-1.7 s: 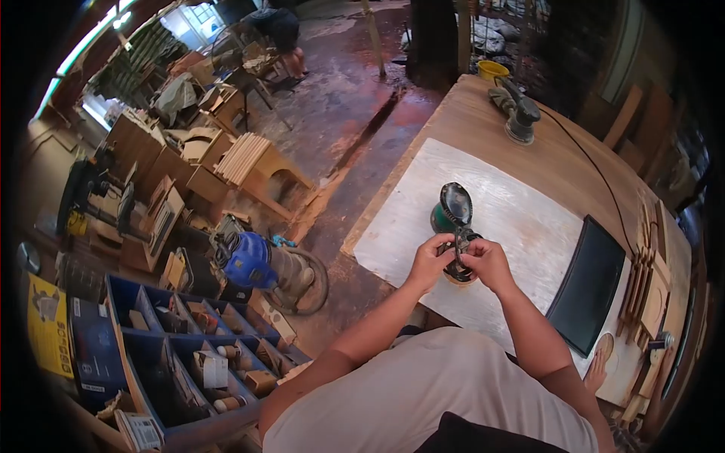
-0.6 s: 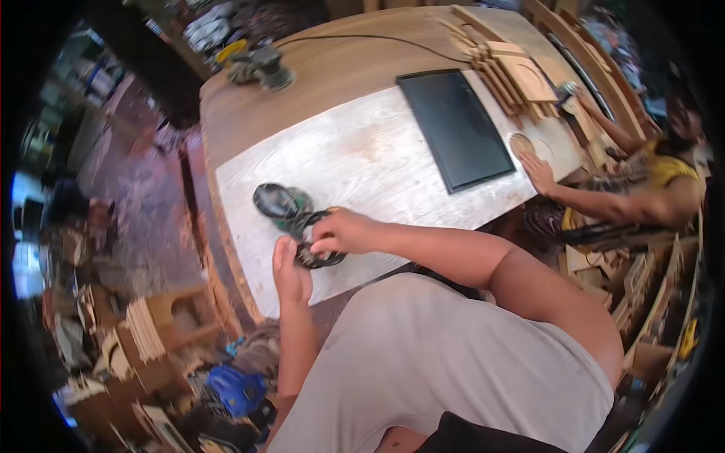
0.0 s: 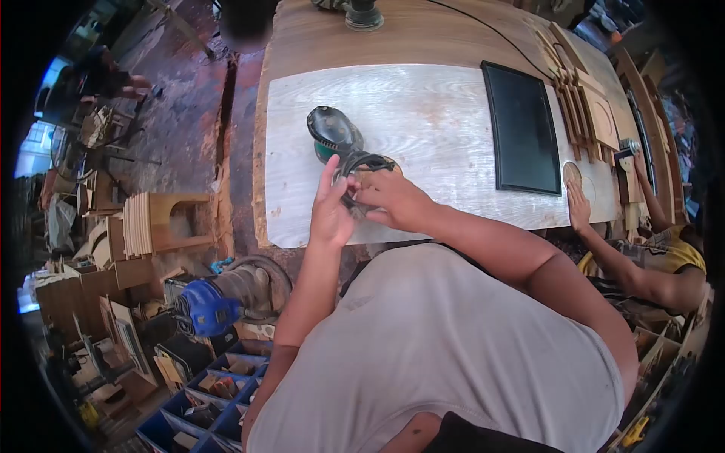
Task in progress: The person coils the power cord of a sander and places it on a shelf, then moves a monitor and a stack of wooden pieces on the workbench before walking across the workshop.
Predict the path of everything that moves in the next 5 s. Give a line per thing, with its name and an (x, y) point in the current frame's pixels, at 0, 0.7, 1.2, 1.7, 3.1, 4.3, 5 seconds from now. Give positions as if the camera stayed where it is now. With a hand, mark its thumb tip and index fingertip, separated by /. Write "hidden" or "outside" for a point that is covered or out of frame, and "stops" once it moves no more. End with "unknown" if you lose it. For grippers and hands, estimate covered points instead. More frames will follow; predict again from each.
green and black sander with coiled cord: (341, 144) (336, 145) (406, 172) (560, 272) outside stops
left hand: (342, 179)/(338, 156) (352, 187)/(339, 160) (412, 206)/(413, 187) (544, 306)/(555, 300) (542, 317)/(539, 315) (525, 294)/(523, 295) (505, 276)/(512, 266)
right hand: (372, 215)/(360, 194) (329, 144)/(332, 136) (415, 177)/(415, 172) (572, 296)/(577, 285) unknown

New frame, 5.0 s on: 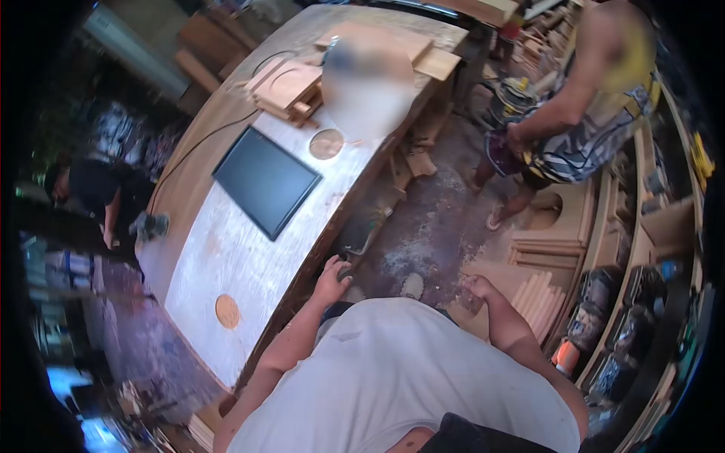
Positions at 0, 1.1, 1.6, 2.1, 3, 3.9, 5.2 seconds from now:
left hand: (349, 277)/(348, 263) (266, 255)/(299, 250) (254, 269)/(265, 259) (341, 286)/(338, 272) (263, 248)/(257, 239) (264, 239)/(254, 234) (260, 239)/(249, 232)
right hand: (462, 281)/(464, 282) (257, 290)/(249, 264) (455, 305)/(460, 298) (439, 248)/(445, 245) (363, 220)/(369, 213) (327, 157)/(331, 158) (299, 102)/(301, 108)

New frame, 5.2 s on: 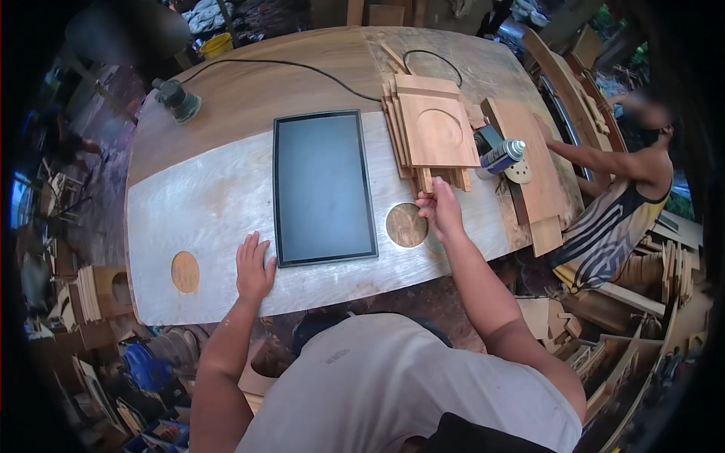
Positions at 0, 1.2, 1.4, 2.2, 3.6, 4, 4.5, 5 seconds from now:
wooden panel with round recess and handle: (436, 125) (442, 123) (437, 125) (439, 128) (470, 108) (492, 91) (491, 92) (468, 90)
right hand: (436, 176)/(428, 179) (432, 175)/(432, 176) (426, 182)/(430, 168) (431, 186)/(432, 188) (492, 150)/(474, 150) (533, 176)/(507, 164) (546, 214)/(506, 193) (514, 199)/(485, 186)

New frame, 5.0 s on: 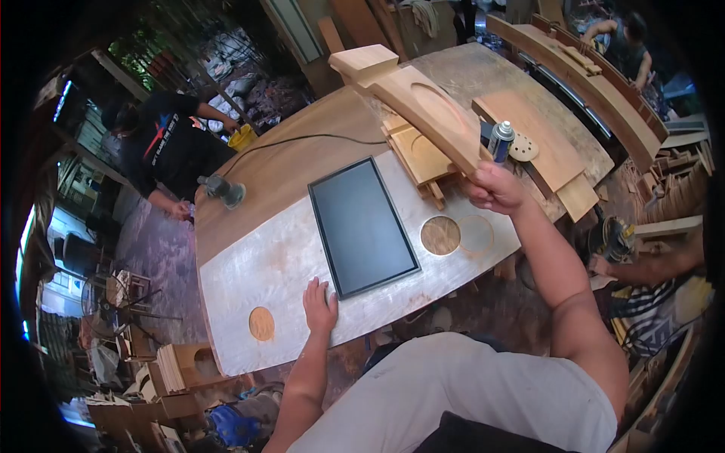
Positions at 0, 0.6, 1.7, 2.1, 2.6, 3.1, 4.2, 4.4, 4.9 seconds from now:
wooden panel with round recess and handle: (421, 106) (436, 136) (428, 142) stops
left hand: (333, 294)/(326, 282) (333, 293)/(327, 281) (335, 294)/(330, 280) (337, 294)/(332, 281) (340, 292)/(332, 281) (336, 294)/(330, 281) (267, 355)/(260, 337) stops
right hand: (475, 168)/(452, 169) (434, 172)/(439, 182) (436, 198)/(436, 179) (468, 241)/(468, 233) (467, 244)/(466, 238) (465, 242)/(467, 239) (373, 295)/(379, 279) stops

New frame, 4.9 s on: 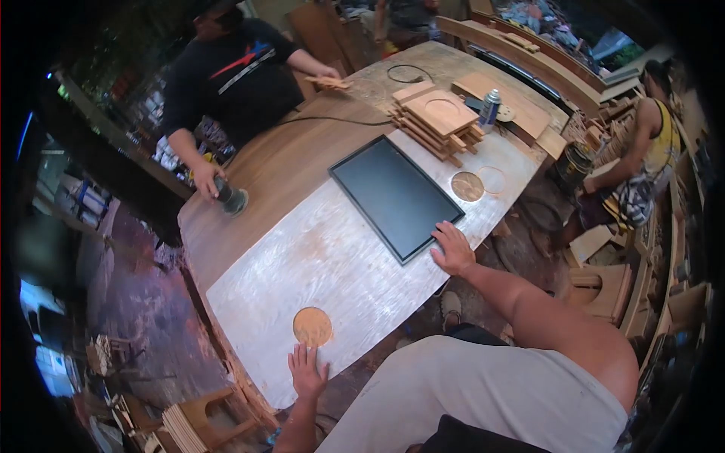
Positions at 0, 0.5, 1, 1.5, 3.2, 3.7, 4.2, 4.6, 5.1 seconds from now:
left hand: (327, 362)/(315, 345) (328, 363)/(315, 345) (327, 362)/(314, 344) (327, 362)/(312, 343) (329, 347)/(317, 340) unknown

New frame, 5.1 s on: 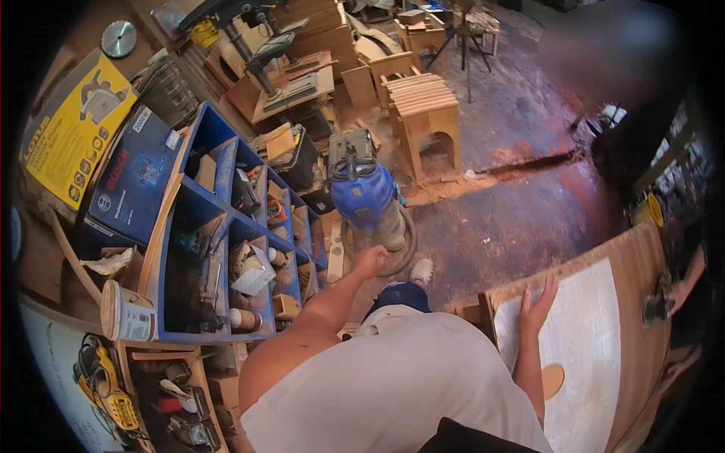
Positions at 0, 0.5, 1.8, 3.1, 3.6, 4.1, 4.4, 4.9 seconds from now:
left hand: (383, 257)/(384, 253) (382, 182)/(384, 180) (439, 147)/(438, 149) (489, 80)/(487, 80) (528, 59)/(529, 62) (562, 61)/(564, 63) (558, 55)/(559, 57) (542, 41)/(541, 41)
right hand: (529, 289)/(550, 275) (548, 243)/(559, 238) (518, 112)/(515, 103) (594, 110)/(599, 113) (569, 116)/(568, 123) (575, 90)/(572, 95) (547, 65)/(547, 70) (561, 44)/(562, 47)

